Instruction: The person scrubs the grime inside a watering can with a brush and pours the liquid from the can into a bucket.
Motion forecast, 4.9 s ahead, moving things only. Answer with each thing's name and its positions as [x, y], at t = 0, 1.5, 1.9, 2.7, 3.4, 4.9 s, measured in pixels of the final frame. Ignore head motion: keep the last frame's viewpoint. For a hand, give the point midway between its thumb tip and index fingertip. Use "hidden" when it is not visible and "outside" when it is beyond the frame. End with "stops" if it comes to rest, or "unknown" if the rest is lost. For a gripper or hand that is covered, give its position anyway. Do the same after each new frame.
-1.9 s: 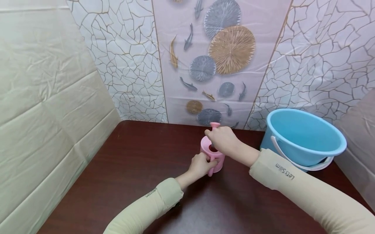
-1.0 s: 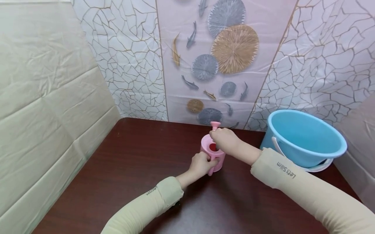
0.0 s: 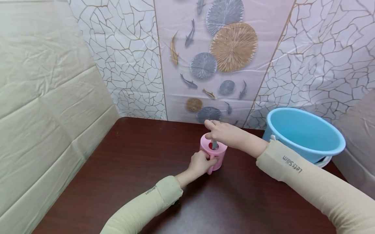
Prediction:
right hand: [215, 140] [215, 142] [221, 145] [217, 144] stops

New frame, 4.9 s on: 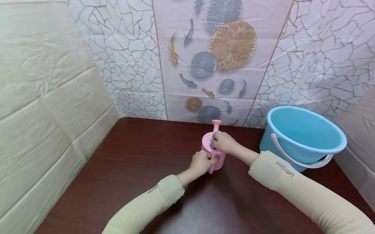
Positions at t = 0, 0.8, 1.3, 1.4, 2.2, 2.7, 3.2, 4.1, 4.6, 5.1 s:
light blue scrub brush: [213, 144] [215, 142] [215, 139] [216, 138] [219, 134] [219, 131] [221, 129] [223, 128] [225, 127] [228, 127]
right hand: [217, 141] [220, 137] [219, 134] [218, 134] [221, 127] [221, 123] [226, 121] [229, 122] [230, 120] [239, 117]

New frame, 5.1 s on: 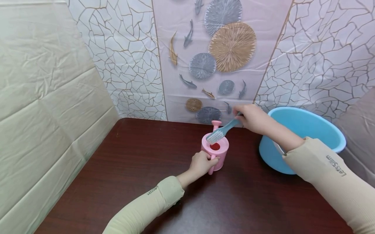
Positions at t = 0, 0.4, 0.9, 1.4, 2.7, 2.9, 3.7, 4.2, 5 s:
light blue scrub brush: [227, 127] [228, 126] [233, 120] [242, 129] [245, 160] [244, 162] [239, 167] [237, 169] [236, 170]
right hand: [238, 118] [242, 119] [249, 126] [256, 139] [256, 170] [255, 173] [250, 178] [246, 180] [249, 172]

